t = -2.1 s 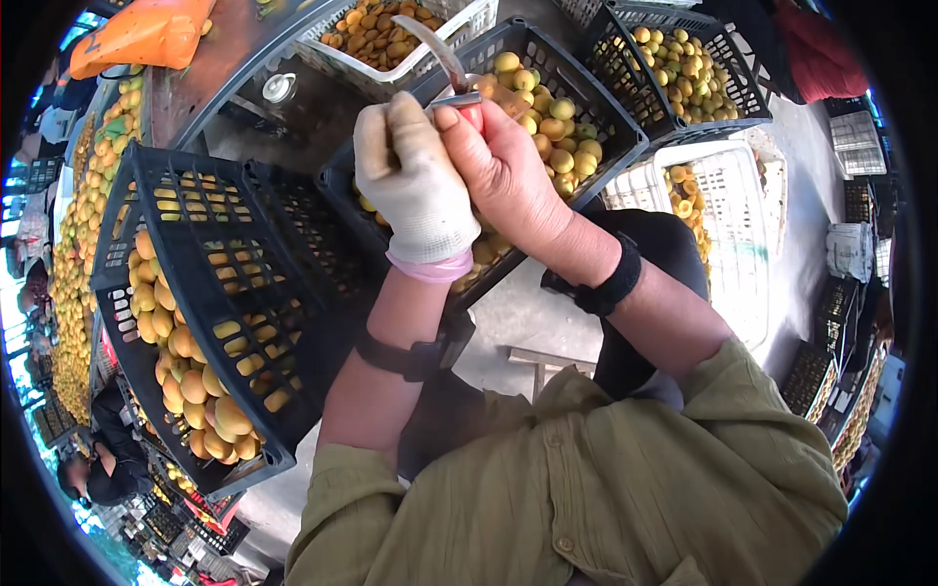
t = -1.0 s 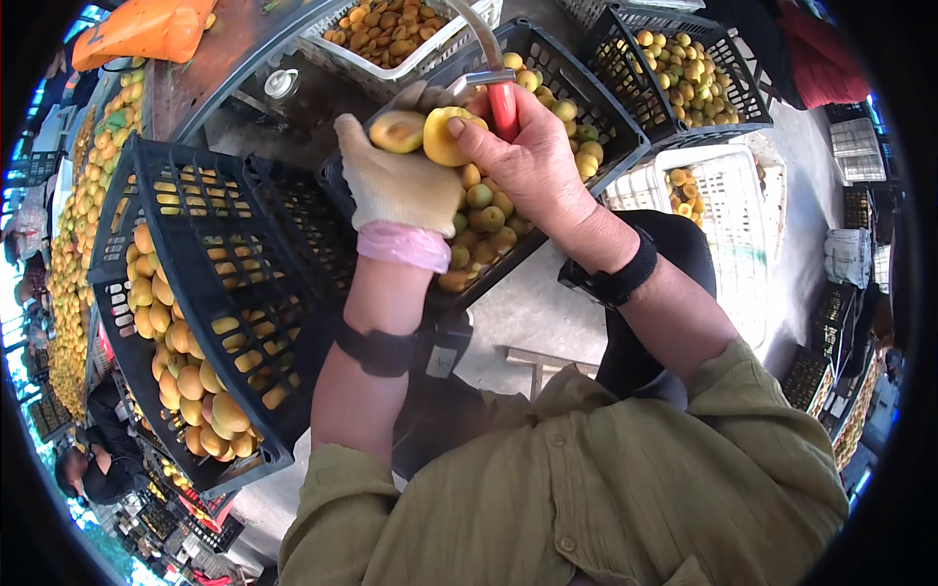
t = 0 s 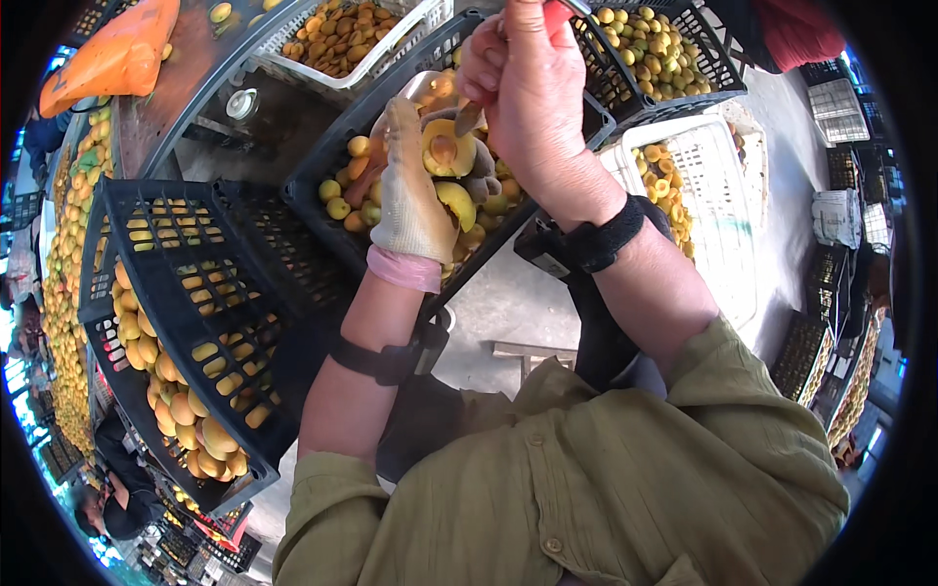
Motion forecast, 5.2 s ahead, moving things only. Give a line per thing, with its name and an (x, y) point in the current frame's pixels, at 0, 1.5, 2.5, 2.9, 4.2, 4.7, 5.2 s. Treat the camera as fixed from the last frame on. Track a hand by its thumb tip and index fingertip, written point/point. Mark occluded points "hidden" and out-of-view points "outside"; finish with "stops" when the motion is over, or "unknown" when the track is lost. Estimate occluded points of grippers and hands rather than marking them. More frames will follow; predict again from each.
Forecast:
red-handled pitting knife: (548, 18) (499, 40) (494, 29) (404, 106) (438, 97) (510, 74) (717, 176)
split yellow apricot: (450, 170) (442, 192) (453, 186) (383, 164) (379, 129) (464, 117) (700, 151)
left hand: (387, 103)/(467, 107) (429, 126)/(453, 133) (418, 116)/(454, 131) (332, 108)/(385, 105) (297, 127)/(355, 93) (438, 119)/(423, 67) (404, 172)/(369, 143)
right hand: outside/(513, 26) (477, 22)/(469, 60) (494, 10)/(487, 50) (384, 131)/(398, 113) (420, 101)/(418, 130) (477, 76)/(455, 78) (729, 144)/(707, 125)

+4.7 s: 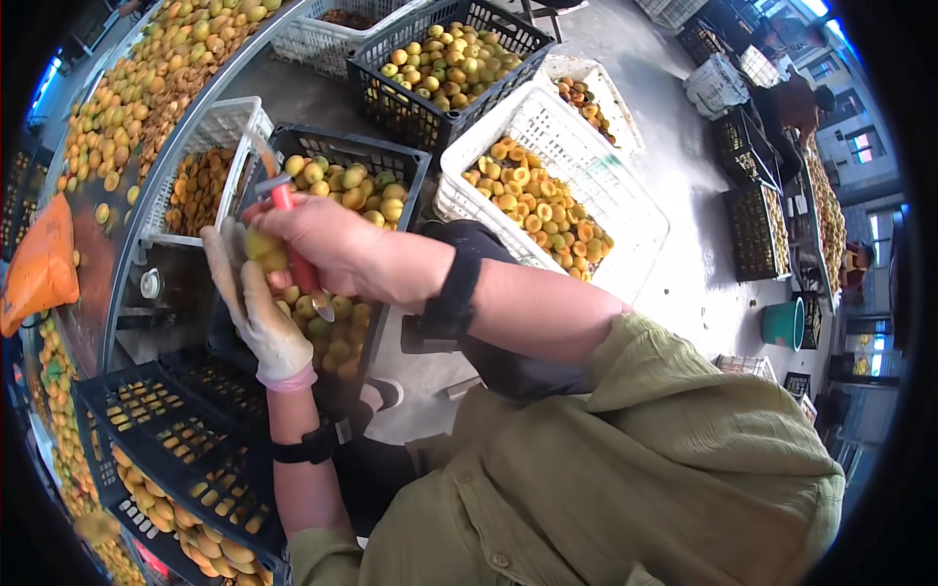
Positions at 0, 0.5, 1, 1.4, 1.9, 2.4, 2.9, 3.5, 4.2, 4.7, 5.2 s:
red-handled pitting knife: (280, 195) (517, 146) (521, 80) (301, 102) (327, 142) (319, 145) (289, 166) (241, 256) (242, 291) (248, 268) (231, 216)
translucent orange plastic scoop: (265, 253) (280, 242) (281, 238) (297, 226) (274, 218) stops
split yellow apricot: (265, 246) (488, 137) hidden hidden hidden hidden hidden hidden hidden hidden hidden
yellow-green apricot: hidden hidden hidden hidden hidden hidden (286, 262) (208, 300) (191, 307) (201, 264) (204, 255)
left hand: (244, 262)/(225, 225) (287, 290)/(251, 279) (283, 304)/(261, 297) (261, 275)/(253, 260) (315, 275)/(299, 263) (322, 305)/(323, 281) (292, 270)/(282, 253) (161, 306)/(203, 279) (146, 303)/(184, 281) (180, 280)/(209, 249) (185, 266)/(204, 235)
right hand: (255, 214)/(249, 221) (512, 111)/(482, 110) (502, 85)/(486, 83) (275, 125)/(264, 133) (308, 166)/(321, 162) (302, 175)/(312, 167) (280, 193)/(285, 191) (244, 279)/(251, 279) (238, 312)/(259, 304) (247, 289)/(263, 271) (218, 249)/(225, 234)

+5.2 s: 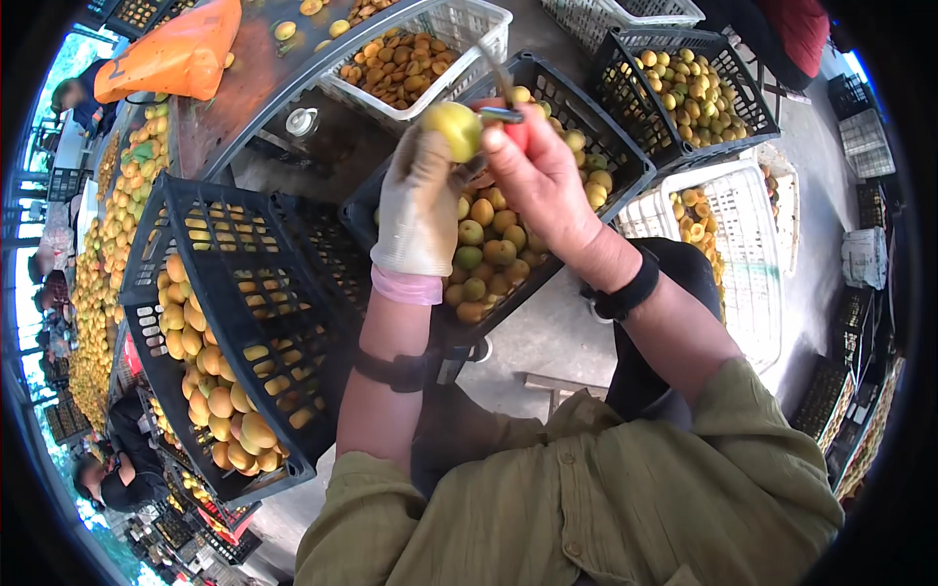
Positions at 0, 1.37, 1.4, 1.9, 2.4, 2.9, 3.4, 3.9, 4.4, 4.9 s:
red-handled pitting knife: (510, 114) (480, 172) (478, 171) (484, 177) (481, 148) (456, 156) (475, 157) (496, 236) (492, 142) (541, 124)
yellow-green apricot: (451, 132) (419, 140) (428, 142) (395, 141) (453, 163) (440, 176) (468, 197) (430, 185) (396, 175) (480, 207)
yellow-green apricot half: hidden hidden hidden hidden hidden hidden hidden hidden (461, 185) (493, 147)
left hand: (428, 129)/(456, 111) (381, 142)/(424, 116) (390, 143)/(435, 118) (348, 142)/(415, 120) (394, 129)/(440, 132) (392, 149)/(414, 160) (445, 147)/(446, 178) (476, 153)/(472, 176) (349, 149)/(401, 148) (481, 184)/(489, 172)
right hand: (480, 137)/(483, 126) (462, 194)/(480, 189) (459, 195)/(476, 186) (465, 196)/(493, 204) (443, 194)/(481, 147) (427, 174)/(449, 181) (468, 148)/(445, 202) (471, 150)/(460, 209) (479, 165)/(465, 176) (508, 135)/(509, 147)

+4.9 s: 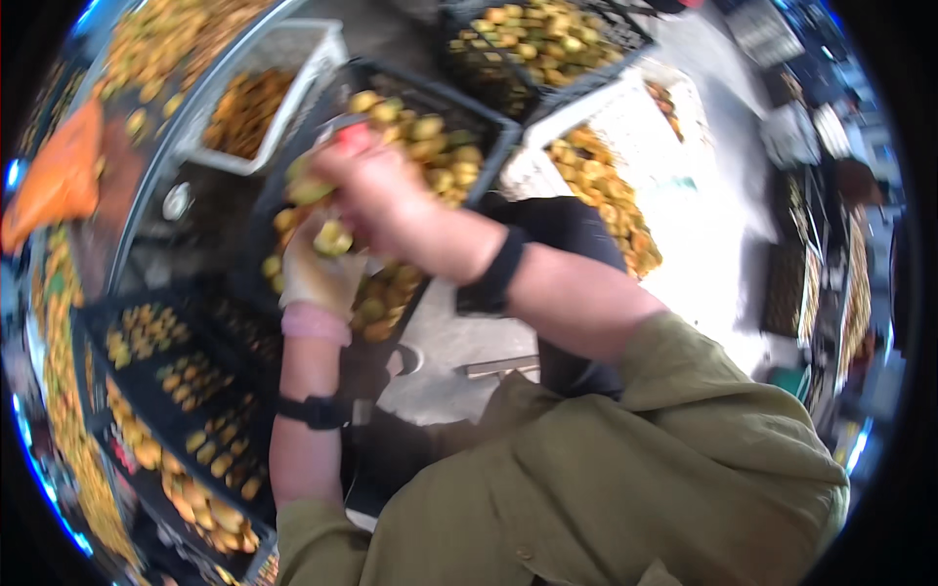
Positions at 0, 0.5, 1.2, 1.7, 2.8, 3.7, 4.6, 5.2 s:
red-handled pitting knife: (349, 136) (343, 115) (316, 141) (352, 81) (287, 119) (305, 156) (290, 204) (336, 111)
yellow-green apricot: (333, 236) (391, 211) (283, 186) (318, 224) (341, 249) (283, 217) (287, 229) (276, 240)
left hand: (324, 214)/(333, 197) (387, 190)/(410, 186) (247, 182)/(287, 151) (277, 206)/(325, 189) (313, 209)/(343, 219) (249, 213)/(283, 182) (267, 209)/(278, 190) (256, 223)/(263, 212)
right hand: (318, 163)/(325, 173) (299, 145)/(308, 149) (276, 158)/(268, 157) (312, 62)/(327, 115) (253, 129)/(285, 162) (271, 176)/(309, 174) (281, 230)/(299, 209) (318, 125)/(327, 138)

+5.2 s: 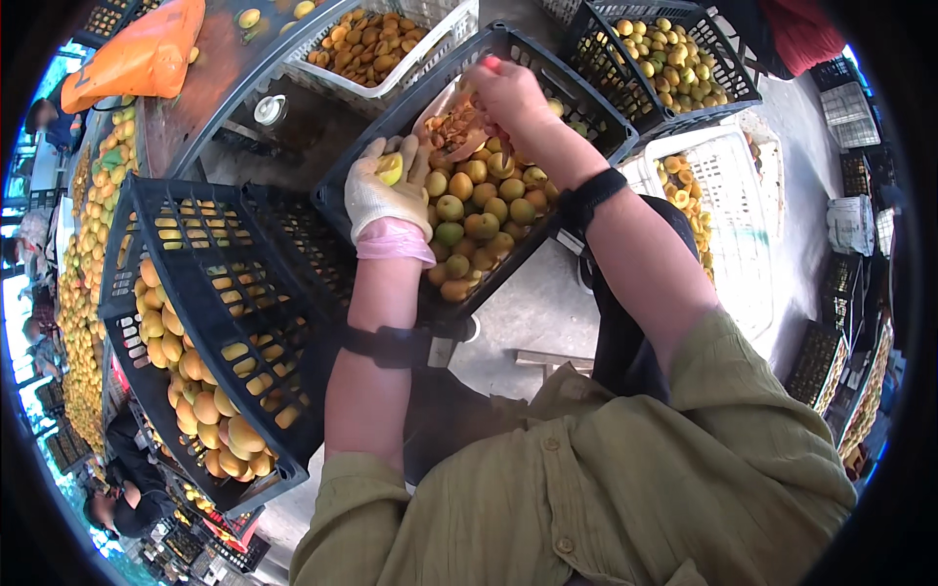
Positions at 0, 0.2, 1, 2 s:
red-handled pitting knife: (487, 63) (486, 49) (662, 32) (525, 90)
translucent orange plastic scoop: (451, 125) (451, 125) (436, 123) (605, 113)
yellow-green apricot: (388, 168) (406, 175) hidden (687, 164)
left hand: (373, 146)/(381, 138) (398, 139)/(393, 144) (371, 186)/(355, 177) (652, 115)/(666, 134)
right hand: (467, 70)/(470, 86) (461, 56)/(468, 70) (633, 13)/(642, 36) (522, 124)/(541, 100)

